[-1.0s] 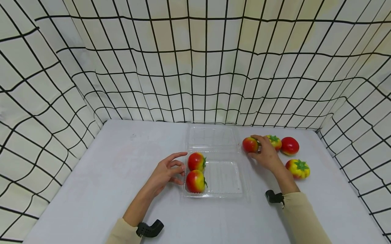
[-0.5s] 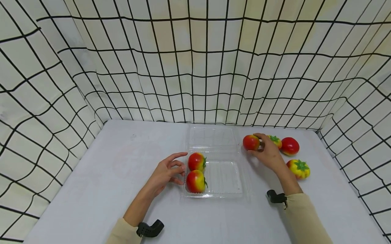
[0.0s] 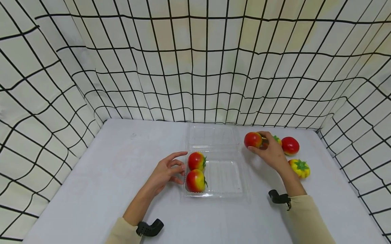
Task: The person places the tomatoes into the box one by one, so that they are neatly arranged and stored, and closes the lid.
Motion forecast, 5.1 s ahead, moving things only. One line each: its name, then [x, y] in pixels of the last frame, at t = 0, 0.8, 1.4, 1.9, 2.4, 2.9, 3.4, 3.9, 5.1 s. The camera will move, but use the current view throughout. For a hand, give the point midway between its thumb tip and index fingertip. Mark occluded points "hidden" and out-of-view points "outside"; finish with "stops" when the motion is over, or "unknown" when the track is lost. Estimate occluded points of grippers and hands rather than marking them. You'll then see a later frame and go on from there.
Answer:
red-yellow tomato: [253, 140] [249, 139] [244, 143] [238, 146] [233, 151] [232, 153] [227, 155] [222, 159] [215, 162]
right hand: [246, 141] [240, 137] [235, 143] [231, 145] [226, 149] [224, 150] [220, 153] [215, 157] [209, 161]

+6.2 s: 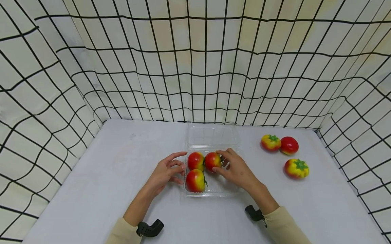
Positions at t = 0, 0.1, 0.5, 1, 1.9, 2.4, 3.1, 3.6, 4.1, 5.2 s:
right hand: [206, 161] [206, 161] [209, 159] [213, 156] [230, 149] [242, 146] [254, 145] [262, 145] [271, 146] [282, 160]

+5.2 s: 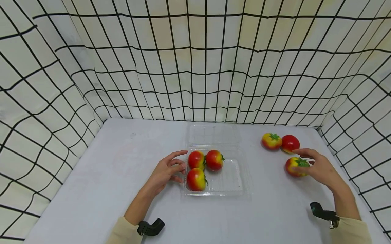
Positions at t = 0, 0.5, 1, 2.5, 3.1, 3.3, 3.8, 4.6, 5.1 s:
red-yellow tomato: [297, 167] [297, 167] [294, 167] [275, 156] [272, 155] [269, 154] [261, 157] [252, 159] [242, 163]
right hand: [283, 159] [282, 164] [281, 166] [267, 152] [264, 152] [263, 151] [254, 152] [247, 157] [237, 161]

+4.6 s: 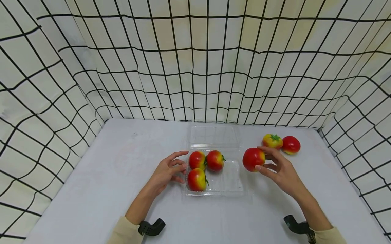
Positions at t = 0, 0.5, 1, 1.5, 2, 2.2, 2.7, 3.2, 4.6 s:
red-yellow tomato: [254, 159] [243, 163] [235, 166] [228, 171] [223, 176] [221, 176] [218, 177] [216, 178] [217, 180]
right hand: [248, 157] [238, 161] [229, 164] [221, 169] [215, 173] [214, 174] [210, 174] [209, 176] [217, 168]

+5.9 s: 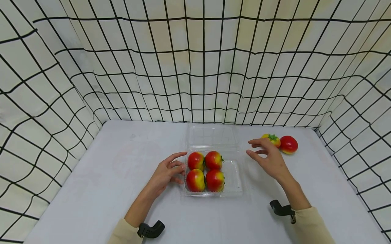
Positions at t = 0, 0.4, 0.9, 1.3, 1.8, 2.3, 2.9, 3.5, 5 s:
red-yellow tomato: [271, 141] [271, 141] [271, 141] [271, 142] [270, 141] [270, 142] [269, 146] [267, 144] [256, 146]
right hand: [240, 147] [247, 143] [252, 141] [256, 140] [258, 139] [259, 140] [258, 144] [256, 143] [248, 143]

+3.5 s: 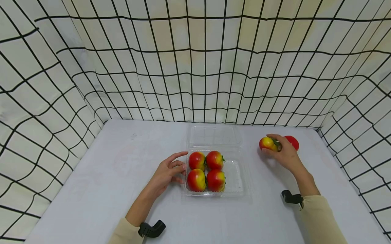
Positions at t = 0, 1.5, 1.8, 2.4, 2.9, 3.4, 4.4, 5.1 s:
red-yellow tomato: [269, 144] [257, 146] [256, 145] [250, 148] [246, 151] [241, 154] [235, 158] [233, 161]
right hand: [257, 143] [249, 143] [248, 142] [244, 144] [240, 147] [235, 151] [228, 155] [226, 159]

